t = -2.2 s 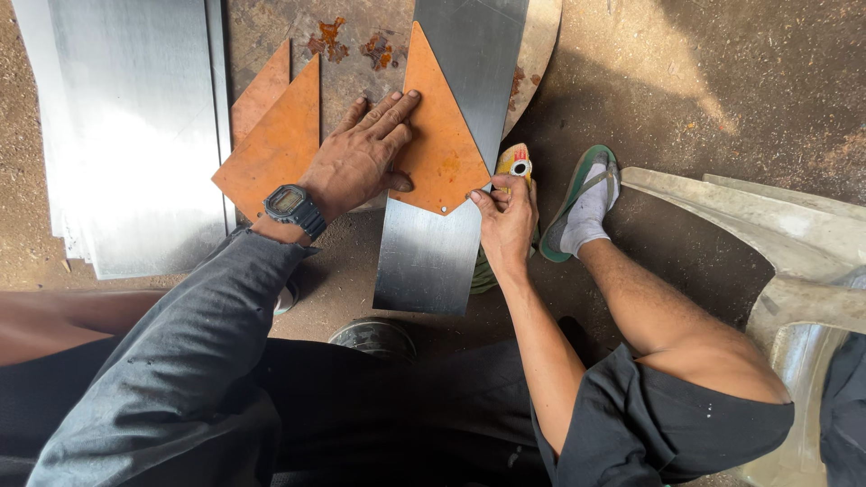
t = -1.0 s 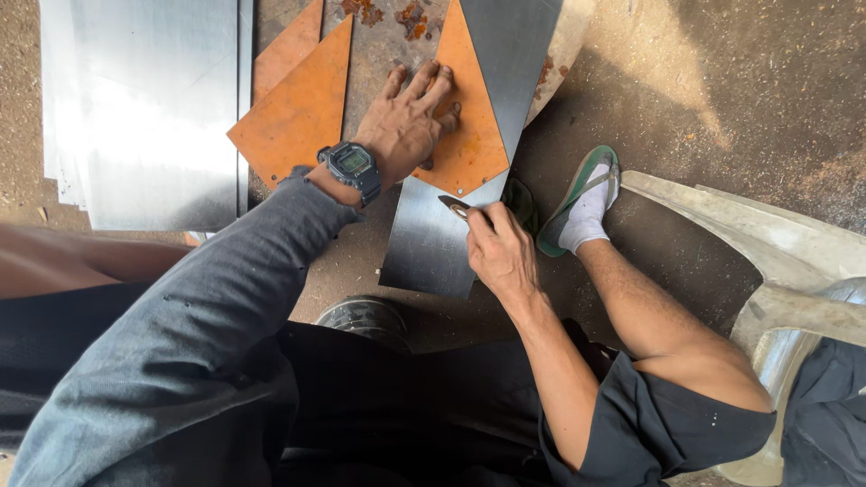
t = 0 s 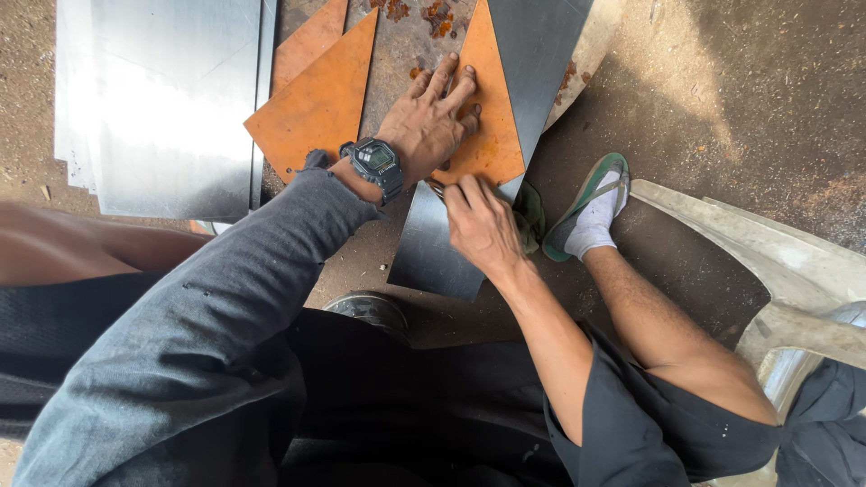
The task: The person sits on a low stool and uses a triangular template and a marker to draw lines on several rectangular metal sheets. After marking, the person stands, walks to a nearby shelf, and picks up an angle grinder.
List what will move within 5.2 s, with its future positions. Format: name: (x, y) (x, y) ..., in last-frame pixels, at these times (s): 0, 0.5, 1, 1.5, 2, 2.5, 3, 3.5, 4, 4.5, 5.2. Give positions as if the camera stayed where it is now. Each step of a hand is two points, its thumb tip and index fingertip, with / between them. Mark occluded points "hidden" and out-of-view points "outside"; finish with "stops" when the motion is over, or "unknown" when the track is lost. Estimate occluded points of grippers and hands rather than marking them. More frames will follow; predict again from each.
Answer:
large orange kite-shaped template: (489, 116) (484, 117) (483, 122) (486, 121) (490, 119) (486, 121) (433, 125) (408, 123) (412, 110) stops
medium orange triangular template: (319, 106) (319, 106) (319, 106) (319, 106) (319, 106) (319, 106) (319, 106) (319, 106) (337, 100) (350, 48) (501, 189)
long narrow metal sheet: (536, 46) (536, 46) (536, 46) (536, 46) (536, 46) (536, 46) (536, 46) (538, 18) (542, 12) (541, 29) (543, 51)
small yellow marking tool: (438, 189) (440, 192) (545, 209) (538, 187) (477, 218) (527, 190) (519, 252) (531, 198) (533, 212) (534, 215) (545, 220)
left hand: (449, 137)/(478, 111) (438, 143)/(480, 111) (455, 135)/(476, 116) (446, 144)/(470, 122) (443, 142)/(473, 118) (445, 140)/(474, 116) (387, 150)/(423, 119) (378, 158)/(393, 125) (313, 113)/(306, 59) (319, 22)/(343, 5) (456, 215)/(491, 166)
right hand: (457, 206)/(454, 200) (464, 212)/(458, 201) (532, 220)/(546, 208) (527, 187)/(550, 182) (476, 218)/(494, 212) (512, 194)/(535, 190) (511, 251)/(502, 250) (520, 200)/(508, 194) (525, 206)/(505, 206) (525, 220)/(512, 215) (494, 241)/(524, 213)

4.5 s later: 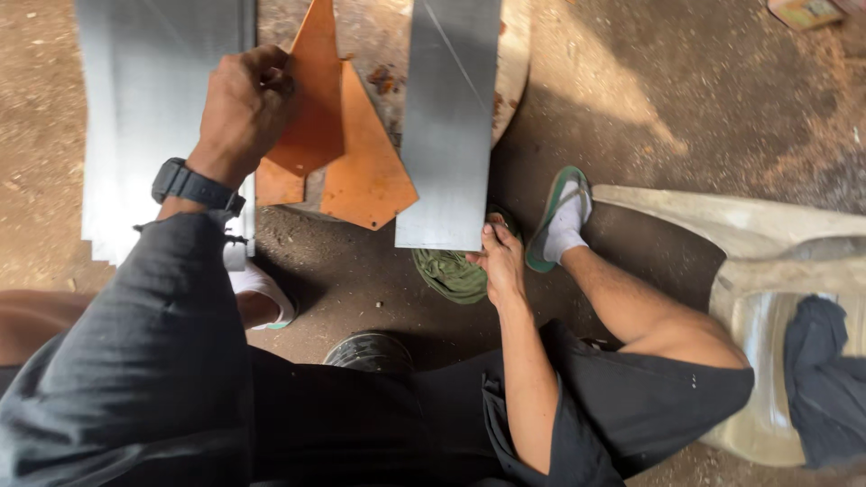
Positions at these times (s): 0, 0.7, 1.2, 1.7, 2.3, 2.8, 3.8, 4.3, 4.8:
medium orange triangular template: (306, 106) (457, 200) (459, 194) stops
long narrow metal sheet: (452, 68) (450, 93) stops
small yellow marking tool: (495, 222) (505, 224) (505, 226) (504, 224) (503, 224) (503, 224) (502, 225) (503, 224) (518, 220)
left hand: (281, 92)/(298, 78) (423, 230)/(445, 184) (419, 224)/(447, 188) (420, 224)/(447, 187) (419, 223)/(445, 187) (420, 226)/(445, 187) (421, 224)/(446, 188) (421, 224)/(446, 188) (428, 227)/(449, 193)
right hand: (488, 227)/(477, 226) (464, 250)/(486, 221) (472, 246)/(482, 225) (472, 242)/(482, 226) (473, 242)/(482, 227) (473, 243)/(482, 227) (474, 244)/(482, 227) (475, 243)/(482, 227) (514, 236)/(523, 211)

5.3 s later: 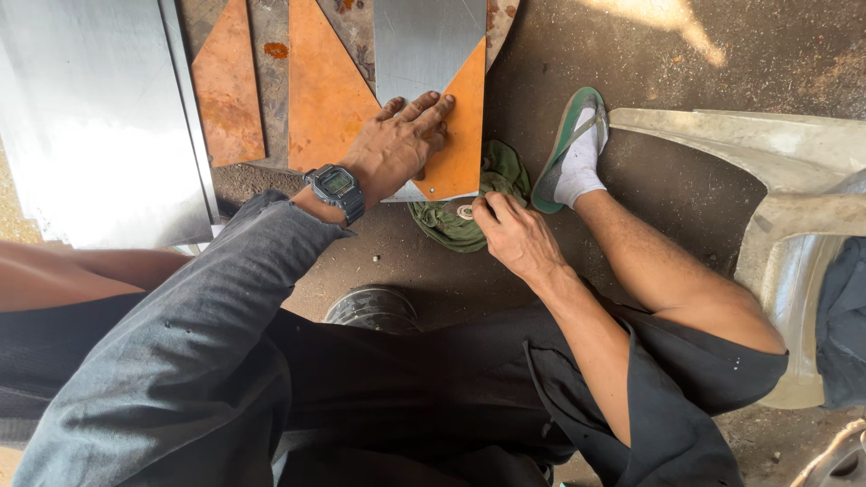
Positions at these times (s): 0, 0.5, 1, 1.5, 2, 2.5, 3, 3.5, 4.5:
small yellow marking tool: (465, 211) (454, 210) (475, 204) (442, 218) (417, 197) (422, 206) (407, 178) (497, 133) hidden
left hand: (416, 174)/(444, 138) (418, 176)/(443, 136) (415, 175)/(444, 134) (419, 152)/(432, 139) (413, 160)/(437, 149) (412, 161)/(438, 148) (411, 159)/(433, 148) (449, 161)/(447, 145) (449, 175)/(444, 144)
right hand: (492, 219)/(481, 203) (476, 211)/(473, 204) (495, 207)/(492, 200) (449, 231)/(448, 230) (421, 207)/(426, 202) (423, 210)/(427, 209) (416, 196)/(419, 193) (510, 139)/(512, 132) (436, 112)/(422, 115)

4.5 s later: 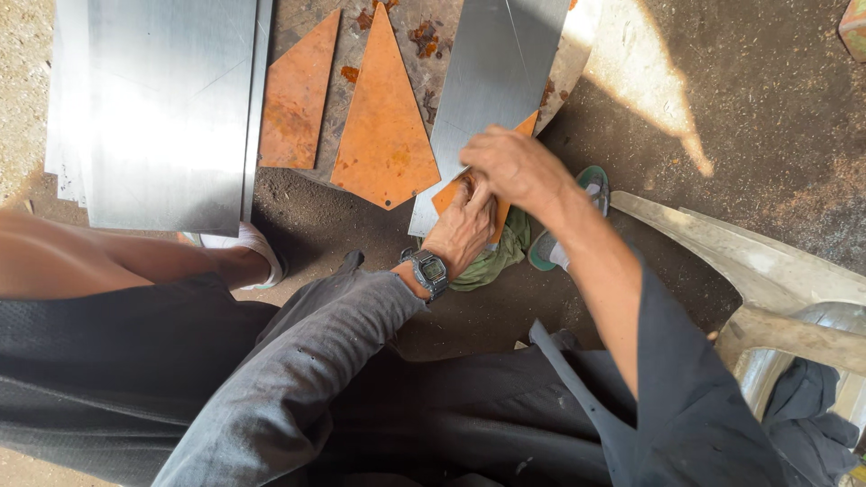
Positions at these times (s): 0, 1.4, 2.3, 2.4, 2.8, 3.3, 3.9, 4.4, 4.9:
large orange kite-shaped template: (384, 124) (384, 124) (384, 124) (384, 124) (384, 124) (384, 124) (384, 124) (384, 124) (420, 140)
medium orange triangular template: (490, 189) (491, 183) (470, 233) (480, 255) (407, 174) (370, 138) (370, 138) (370, 138) (371, 147)
small reddish-orange triangular template: (296, 103) (296, 103) (296, 103) (297, 94) (307, 79) (319, 76) (330, 104) (331, 104) (345, 130)
long narrow metal sheet: (503, 54) (503, 54) (503, 54) (503, 54) (503, 54) (503, 54) (503, 54) (503, 54) (567, 39)
small yellow marking tool: hidden (591, 101) (504, 176) (493, 185) (449, 223) (365, 194) (369, 192) (408, 191) (426, 206)
left hand: (476, 224)/(476, 194) (475, 209)/(481, 174) (356, 194)/(364, 159) (339, 173)/(346, 128) (303, 99)/(307, 76) (305, 112)/(310, 68) (326, 70)/(329, 45) (353, 90)/(342, 63) (388, 83)/(373, 61)
right hand: (482, 167)/(469, 167) (594, 110)/(591, 96) (486, 269)/(484, 266) (492, 284)/(493, 285) (445, 200)/(450, 195) (401, 181)/(432, 124) (382, 233)/(386, 171) (400, 232)/(391, 174) (482, 203)/(515, 174)

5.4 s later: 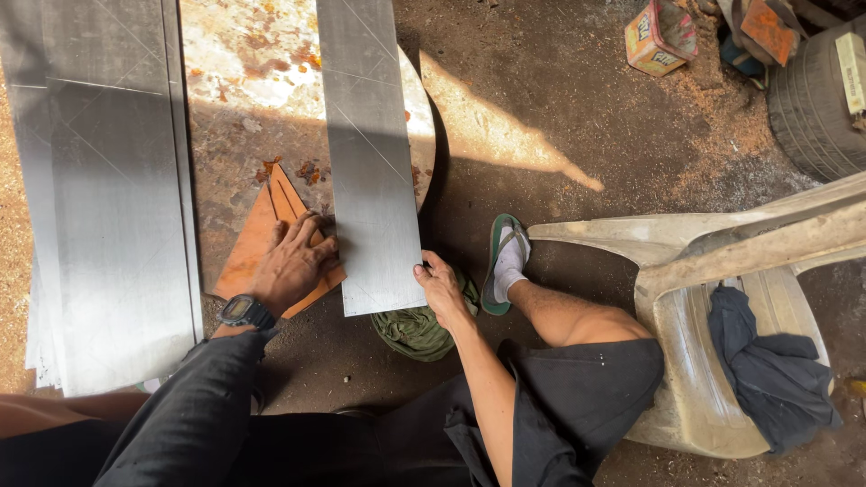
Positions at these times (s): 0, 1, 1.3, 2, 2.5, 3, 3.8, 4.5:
long narrow metal sheet: (368, 141) (325, 134) (336, 134) (319, 126) (323, 122) (326, 115) (318, 159) (249, 186)
beige plastic chair: (714, 281) (714, 281) (740, 284) (789, 381) (800, 434) (737, 361) hidden hidden
left hand: (335, 261)/(338, 246) (354, 249)/(344, 232) (380, 273)/(373, 249) (391, 271)/(384, 246) (376, 263)/(376, 240) (396, 205)/(408, 184) (423, 176)/(421, 181) (658, 116)/(646, 127)
right hand: (415, 268)/(414, 254) (551, 247)/(562, 217) (618, 265)/(629, 242) (663, 349)/(662, 316) (689, 449)/(686, 409) (461, 222)/(468, 232) (421, 205)/(423, 197) (657, 125)/(648, 133)

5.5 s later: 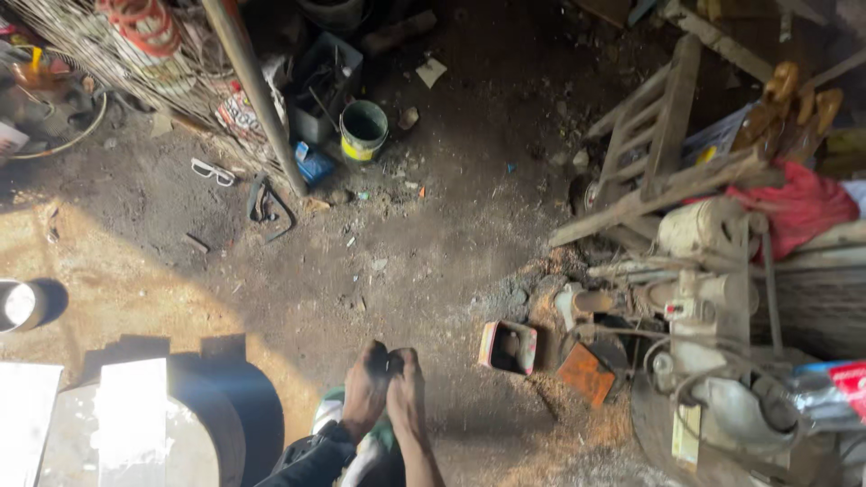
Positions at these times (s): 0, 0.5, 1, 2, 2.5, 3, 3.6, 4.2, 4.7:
left hand: (392, 360)/(383, 361) (465, 217)/(463, 223) (573, 0)/(546, 11) outside outside outside outside outside outside
right hand: (399, 374)/(395, 357) (477, 222)/(471, 229) (571, 6)/(544, 15) outside outside outside outside outside outside

